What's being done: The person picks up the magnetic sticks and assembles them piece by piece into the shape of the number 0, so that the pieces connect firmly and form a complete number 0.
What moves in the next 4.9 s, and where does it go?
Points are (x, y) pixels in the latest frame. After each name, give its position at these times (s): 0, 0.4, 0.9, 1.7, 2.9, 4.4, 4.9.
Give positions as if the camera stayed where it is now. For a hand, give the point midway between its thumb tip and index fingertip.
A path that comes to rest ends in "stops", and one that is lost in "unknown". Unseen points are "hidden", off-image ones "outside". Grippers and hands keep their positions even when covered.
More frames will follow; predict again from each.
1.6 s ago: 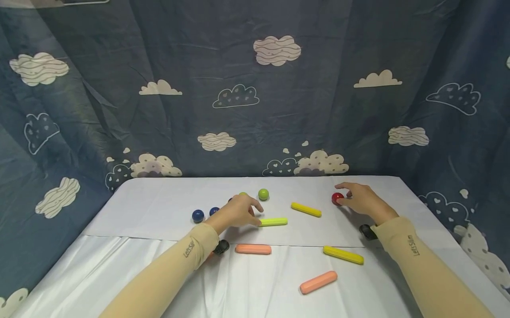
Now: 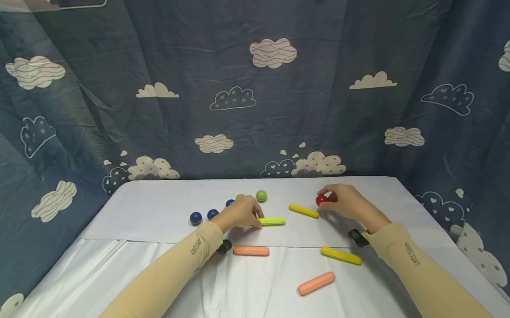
red magnetic ball: (322, 201) (306, 213) (298, 220) stops
left hand: (270, 223) (270, 222) (270, 221) (272, 222) (270, 191) (272, 195) (268, 200)
right hand: (325, 201) (311, 215) (302, 221) stops

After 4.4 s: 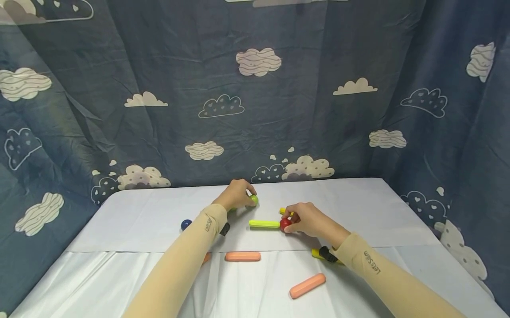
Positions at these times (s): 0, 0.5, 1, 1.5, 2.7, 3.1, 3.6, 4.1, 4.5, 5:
green magnetic ball: (253, 201) (248, 205) (242, 215) (239, 225) stops
left hand: (263, 199) (258, 204) (252, 215) (249, 224) (252, 224) (252, 223) (252, 223) (245, 225) (251, 247) (250, 258)

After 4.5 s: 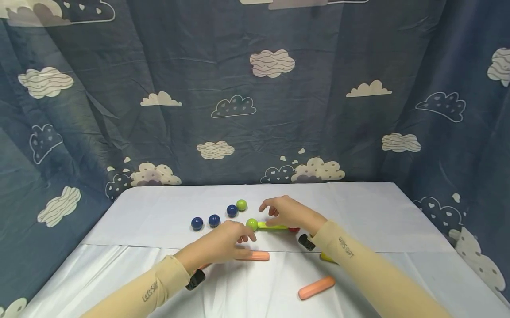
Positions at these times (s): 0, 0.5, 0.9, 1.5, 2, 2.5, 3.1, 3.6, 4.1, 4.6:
salmon pink magnetic stick: (253, 255) (254, 256) (252, 258) (251, 258) (250, 256) (251, 248) stops
left hand: (261, 247) (259, 258) (259, 259) (255, 262) (258, 258) (260, 251) (261, 247) (261, 247) (251, 227) (243, 203)
right hand: (271, 218) (261, 221) stops

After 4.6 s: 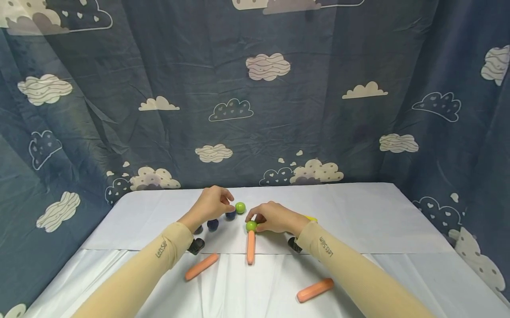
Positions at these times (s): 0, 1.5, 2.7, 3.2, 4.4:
green magnetic ball: (240, 208) (242, 207) (235, 210) (237, 236) (246, 274)
left hand: (241, 206) (251, 206) (245, 209) (246, 236) (255, 274)

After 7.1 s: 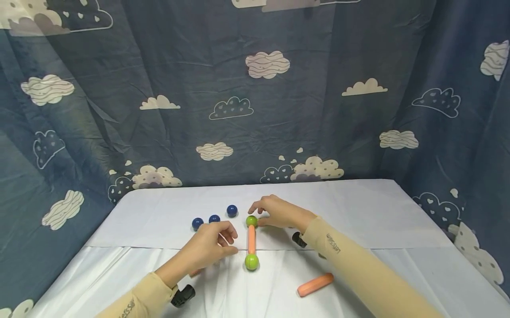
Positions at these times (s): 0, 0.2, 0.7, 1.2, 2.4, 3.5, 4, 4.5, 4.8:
salmon pink magnetic stick: (198, 270) (198, 270) (198, 270) (203, 264) (204, 266) (237, 294) (248, 293) (250, 290) (250, 287)
left hand: (244, 245) (233, 241) (222, 247) (221, 255) (217, 263) (247, 287) (256, 286) (258, 284) (258, 282)
right hand: (261, 218) (262, 221) (262, 239) (260, 255) stops

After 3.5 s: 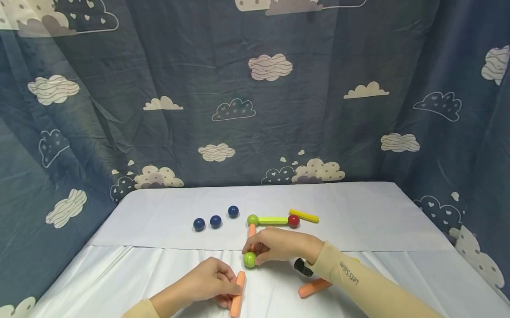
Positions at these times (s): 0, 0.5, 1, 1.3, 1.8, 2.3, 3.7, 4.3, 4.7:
salmon pink magnetic stick: (238, 294) (249, 293) (251, 290) stops
left hand: (248, 288) (257, 287) (259, 284) (259, 282) (259, 282) (236, 236) (246, 207) stops

